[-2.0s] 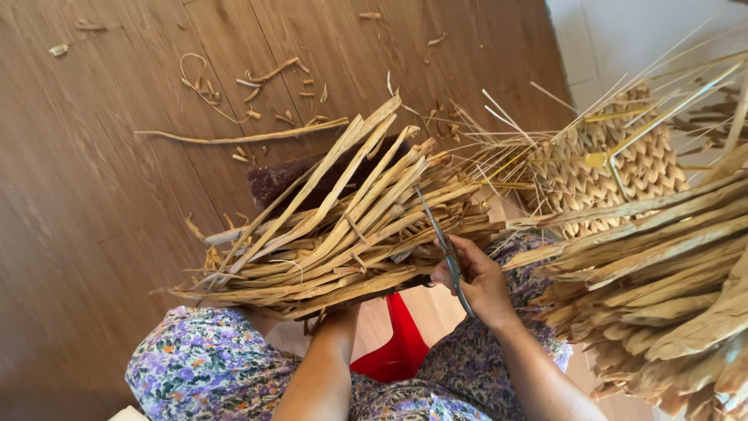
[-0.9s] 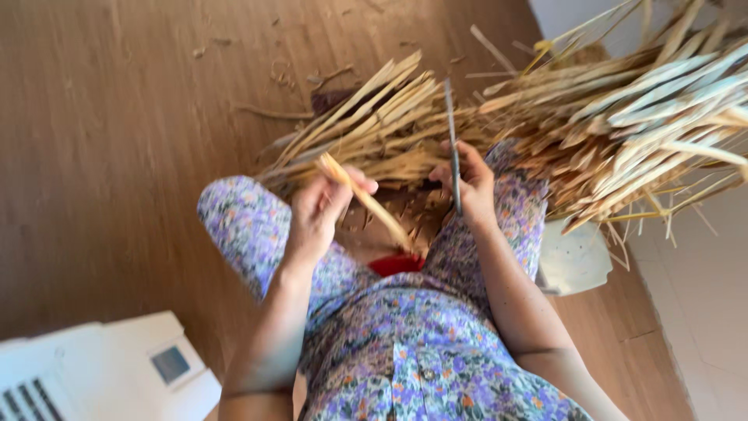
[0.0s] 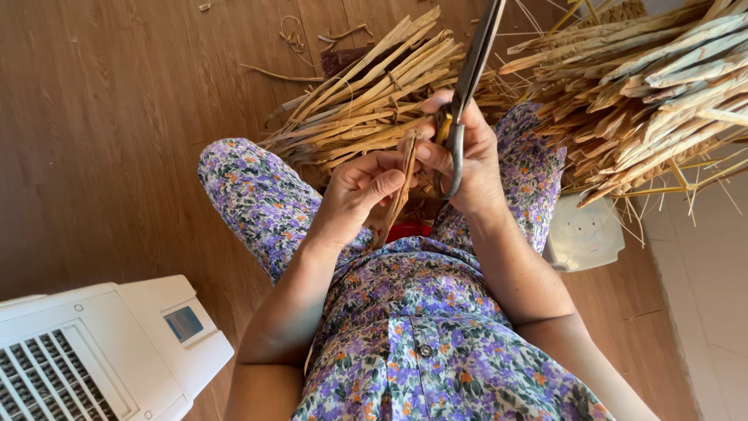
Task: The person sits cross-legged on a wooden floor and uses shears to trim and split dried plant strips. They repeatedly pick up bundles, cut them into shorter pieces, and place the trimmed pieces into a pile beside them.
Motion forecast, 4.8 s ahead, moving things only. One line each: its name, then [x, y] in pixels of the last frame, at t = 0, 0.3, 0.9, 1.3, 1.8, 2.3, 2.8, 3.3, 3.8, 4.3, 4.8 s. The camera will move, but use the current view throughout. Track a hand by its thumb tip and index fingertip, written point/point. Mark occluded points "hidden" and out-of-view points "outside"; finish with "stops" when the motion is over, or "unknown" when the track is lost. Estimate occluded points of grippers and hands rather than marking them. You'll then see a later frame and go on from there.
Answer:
metal shears: [459, 108] [463, 118] [428, 165] [429, 168] [451, 159] [431, 171] [422, 175] [487, 128] [479, 136] [418, 158] [418, 163]
small bunch of dried plant strips: [401, 181] [403, 154] [391, 164] [405, 167] [382, 152] [358, 102] [345, 73] [394, 132] [407, 147] [373, 144] [380, 148]
left hand: [396, 175]/[405, 169] [404, 172]/[392, 162] [388, 150]/[393, 145] [405, 150]/[407, 150] [382, 127]/[388, 129] unknown
right hand: [417, 150]/[432, 104] [417, 158]/[436, 107] [401, 197]/[416, 144] [402, 195]/[417, 154] [426, 175]/[429, 164] [415, 181]/[416, 174] [406, 183]/[407, 176] [444, 148]/[469, 120] [430, 163]/[456, 125] [387, 195]/[425, 141] [387, 198]/[417, 150]

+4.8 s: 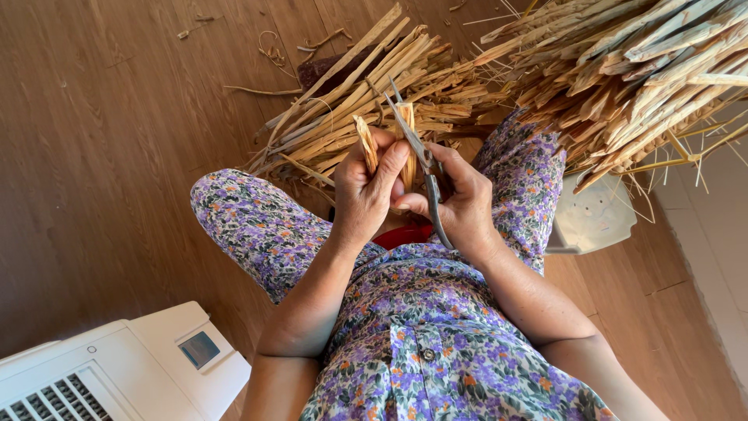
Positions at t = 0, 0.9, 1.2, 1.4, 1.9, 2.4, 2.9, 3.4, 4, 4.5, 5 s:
metal shears: [425, 161] [429, 172] [443, 158] [442, 148] [434, 154] [424, 161] [443, 133] [489, 111] [458, 129] [415, 166] [424, 174]
small bunch of dried plant strips: [381, 150] [384, 155] [324, 142] [118, 140] [309, 25] [319, 76] [314, 102] [351, 162] [375, 167] [348, 152] [371, 149]
left hand: [400, 147]/[404, 155] [401, 154]/[404, 167] [328, 134]/[345, 135] [137, 124]/[163, 124] [325, 18]/[313, 22] [322, 83]/[309, 69] [335, 111]/[336, 113] [376, 176]/[377, 165] [400, 175]/[385, 158] [372, 147]/[371, 137] [395, 152]/[394, 144]
right hand: [396, 203]/[423, 146] [402, 203]/[423, 162] [417, 175]/[429, 152] [421, 159]/[426, 149] [419, 164]/[427, 142] [413, 171]/[420, 151] [426, 154]/[440, 125] [434, 145]/[459, 101] [407, 161]/[429, 115] [388, 206]/[415, 145] [398, 202]/[418, 158]

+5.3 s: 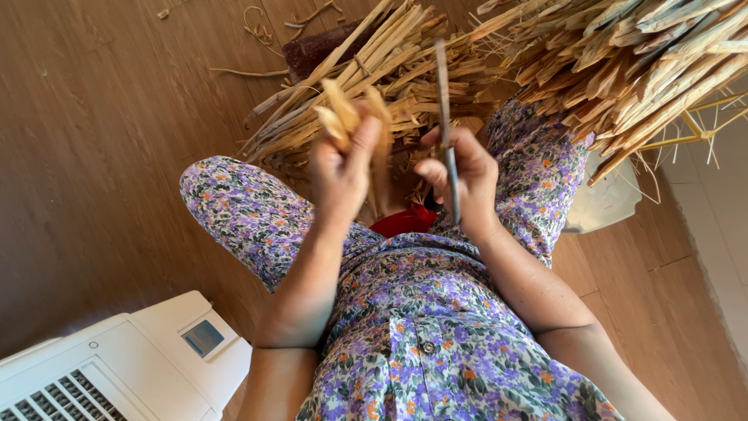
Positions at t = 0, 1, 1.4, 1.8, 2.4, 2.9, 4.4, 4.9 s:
metal shears: [446, 143] [436, 122] [439, 118] [525, 85] [424, 145] [436, 150] [411, 158] [414, 159]
small bunch of dried plant strips: [348, 122] [327, 45] [306, 43] [391, 160] [364, 146] [339, 143] [341, 146] [347, 149]
left hand: [366, 120]/[374, 113] [334, 56]/[321, 55] [327, 53]/[317, 51] [410, 173]/[402, 171] [400, 146]/[395, 126] [375, 143]/[379, 125] [386, 150]/[374, 140] [384, 151]/[383, 142]
right hand: [419, 167]/[431, 141] [415, 130]/[423, 116] [418, 129]/[428, 107] [467, 118]/[486, 78] [406, 184]/[411, 132] [412, 188]/[426, 126] [388, 199]/[409, 142] [386, 202]/[413, 139]

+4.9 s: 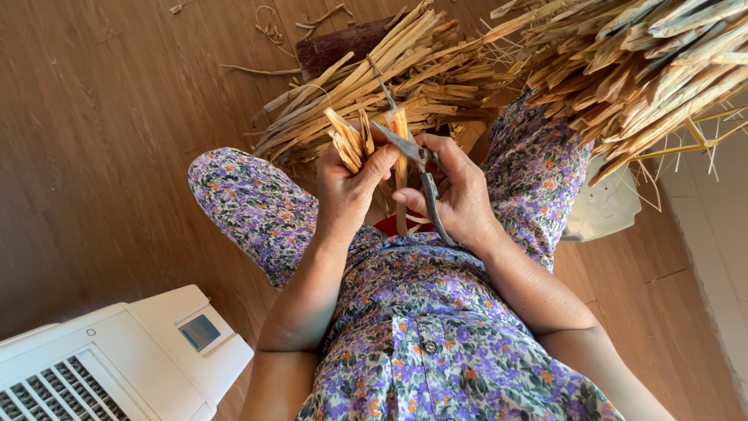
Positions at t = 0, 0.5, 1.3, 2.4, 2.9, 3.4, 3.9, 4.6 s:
metal shears: [421, 158] [423, 164] [455, 130] [424, 130] [424, 145] [433, 144] [458, 127] [448, 126]
small bunch of dried plant strips: [356, 144] [361, 139] [366, 55] [357, 113] [374, 131] [384, 133] [366, 86] [365, 93]
left hand: [392, 148]/[392, 139] [398, 146]/[393, 139] [384, 66]/[377, 64] [393, 113]/[386, 102] [404, 130]/[394, 123] [406, 137]/[395, 131] [370, 103]/[347, 85] [388, 98]/[383, 85]
right hand: [392, 198]/[421, 139] [396, 195]/[415, 155] [434, 135]/[442, 126] [388, 168]/[429, 110] [390, 178]/[415, 122] [406, 171]/[423, 137] [433, 132]/[446, 121] [425, 138]/[444, 118]

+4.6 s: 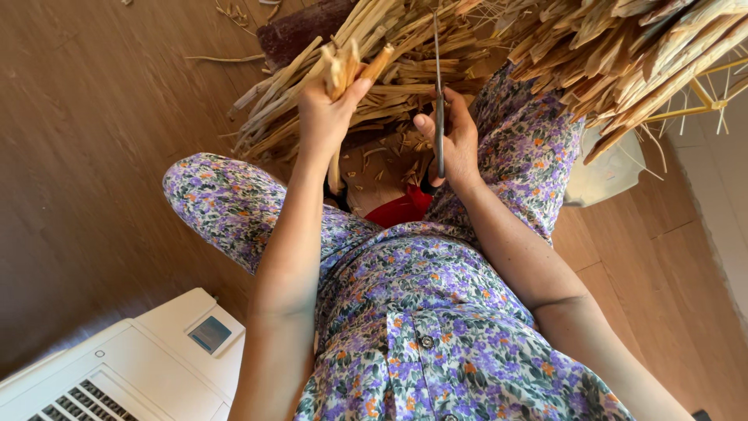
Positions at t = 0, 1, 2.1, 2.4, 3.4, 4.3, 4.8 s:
metal shears: [439, 99] [441, 71] [400, 134] [404, 139] [448, 89] [463, 75] [431, 47]
small bunch of dried plant strips: [346, 75] [351, 122] [326, 124] [330, 121] [373, 2] [329, 9] [333, 33]
left hand: [371, 78]/[364, 63] [378, 122]/[371, 107] [360, 117]/[364, 109] [363, 117]/[368, 109] [388, 36]/[386, 22] [359, 27]/[360, 23] [369, 52]/[365, 43]
right hand: [415, 117]/[435, 90] [393, 123]/[411, 74] [370, 183]/[399, 111] [376, 180]/[398, 123] [432, 107]/[455, 71] [447, 115]/[458, 62] [412, 105]/[424, 28]

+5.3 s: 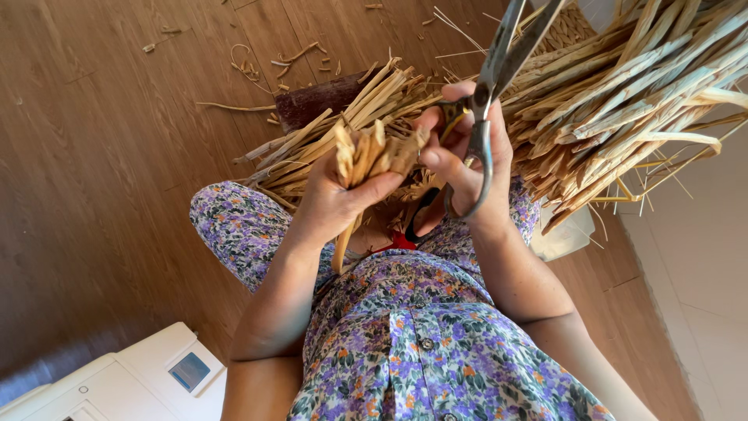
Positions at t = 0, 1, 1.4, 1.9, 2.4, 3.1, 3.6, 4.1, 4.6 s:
metal shears: [482, 103] [470, 98] [405, 163] [407, 174] [413, 176] [432, 178] [419, 168] [415, 167] [481, 91]
small bunch of dried plant strips: [368, 158] [356, 146] [346, 143] [350, 142] [356, 152] [258, 64] [358, 83] [354, 82] [352, 138]
left hand: [395, 175]/[390, 152] [383, 155]/[379, 149] [370, 145]/[372, 140] [375, 150]/[379, 147] [386, 169]/[381, 162] [276, 62]/[246, 54] [348, 97]/[342, 89] [366, 101]/[354, 91] [379, 151]/[372, 127]
right hand: [424, 156]/[454, 97] [424, 145]/[437, 90] [375, 205]/[401, 139] [383, 200]/[396, 157] [392, 201]/[401, 167] [411, 179]/[419, 165] [402, 168]/[406, 155] [399, 177]/[414, 150] [426, 123]/[461, 69]

